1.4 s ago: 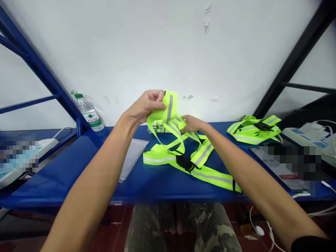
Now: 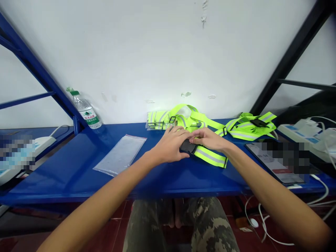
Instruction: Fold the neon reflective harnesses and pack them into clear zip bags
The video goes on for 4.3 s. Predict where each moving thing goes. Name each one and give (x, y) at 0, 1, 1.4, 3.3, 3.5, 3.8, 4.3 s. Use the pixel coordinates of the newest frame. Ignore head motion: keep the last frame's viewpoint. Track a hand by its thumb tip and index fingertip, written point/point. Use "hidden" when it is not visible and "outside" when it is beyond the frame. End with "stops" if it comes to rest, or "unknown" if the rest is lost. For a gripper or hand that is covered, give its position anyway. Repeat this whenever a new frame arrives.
neon yellow reflective harness with black buckle: (193, 132) (197, 138) (194, 140) (194, 136) (191, 140) (190, 147) (177, 135)
left hand: (189, 155)/(192, 139) (189, 162)/(198, 144) (189, 166)/(195, 147) (172, 125)/(169, 123) (186, 133)/(179, 134) (171, 147)/(175, 142) (174, 116)/(178, 108)
right hand: (189, 142)/(186, 141) (193, 159)/(188, 144) (196, 167)/(190, 154) (226, 85)/(235, 75) (211, 105)/(217, 98) (208, 134)/(211, 133) (189, 138)/(186, 132)

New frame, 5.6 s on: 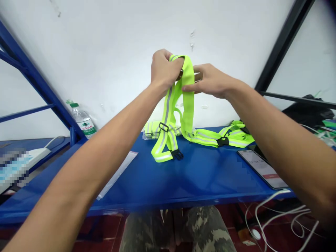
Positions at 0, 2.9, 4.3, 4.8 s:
neon yellow reflective harness with black buckle: (178, 115) (177, 125) (180, 90) (164, 130)
left hand: (183, 60)/(180, 59) (171, 67)/(180, 73) (174, 52)/(182, 51) unknown

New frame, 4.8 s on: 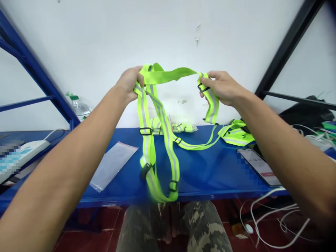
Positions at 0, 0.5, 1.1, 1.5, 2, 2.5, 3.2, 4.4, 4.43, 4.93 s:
neon yellow reflective harness with black buckle: (165, 126) (169, 131) (175, 152) (175, 150) (177, 145) (178, 151) (177, 153) (174, 141) (174, 141) (178, 138)
right hand: (197, 81)/(201, 84) (189, 97)/(192, 99) (198, 138)/(198, 133) (204, 160)/(195, 152) (202, 139)/(197, 132) (190, 147)/(192, 150) (184, 146)/(190, 151) (206, 132)/(216, 131) (207, 131)/(216, 129) (214, 117)/(223, 119)

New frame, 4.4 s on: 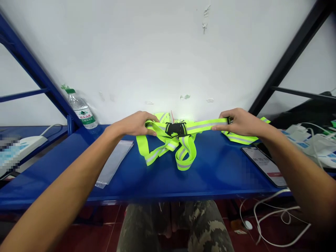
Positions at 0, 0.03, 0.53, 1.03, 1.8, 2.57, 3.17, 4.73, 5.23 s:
neon yellow reflective harness with black buckle: (176, 139) (176, 138) (180, 135) (178, 123) (175, 141) (182, 146) (179, 148) (185, 147) (184, 121)
right hand: (211, 129)/(221, 128) (212, 128)/(222, 126) (220, 113)/(230, 115) (228, 126)/(231, 123) (207, 139)/(201, 127) (211, 127)/(215, 133) (179, 137)/(185, 140) (176, 118)/(175, 114) (189, 65)/(189, 74)

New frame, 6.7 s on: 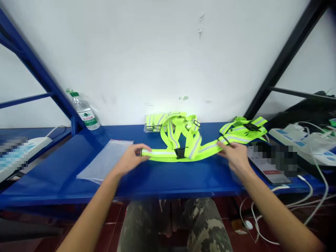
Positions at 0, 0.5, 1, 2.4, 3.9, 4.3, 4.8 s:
left hand: (150, 155)/(150, 150) (150, 160)/(144, 153) (144, 160)/(137, 152) (178, 170)/(189, 163) (176, 171)/(179, 162) (174, 163)/(177, 155) (185, 177)/(180, 157)
right hand: (216, 141)/(221, 142) (216, 151)/(223, 161) (188, 151)/(190, 151) (204, 148)/(208, 136) (189, 166)/(182, 160) (189, 169)/(182, 156) (192, 163)/(184, 159)

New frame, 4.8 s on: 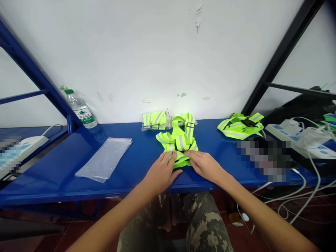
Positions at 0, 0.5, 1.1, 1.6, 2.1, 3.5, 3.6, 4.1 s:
left hand: (184, 172)/(178, 154) (178, 163)/(179, 156) (181, 163)/(177, 153) (173, 149)/(170, 150) (173, 146)/(170, 147) (180, 152)/(175, 145) (178, 150)/(173, 143) (175, 141)/(169, 141)
right hand: (191, 159)/(182, 155) (188, 165)/(183, 151) (187, 158)/(182, 155) (185, 149)/(185, 147) (190, 146)/(189, 141) (184, 154)/(184, 151) (184, 154)/(184, 150) (190, 147)/(186, 141)

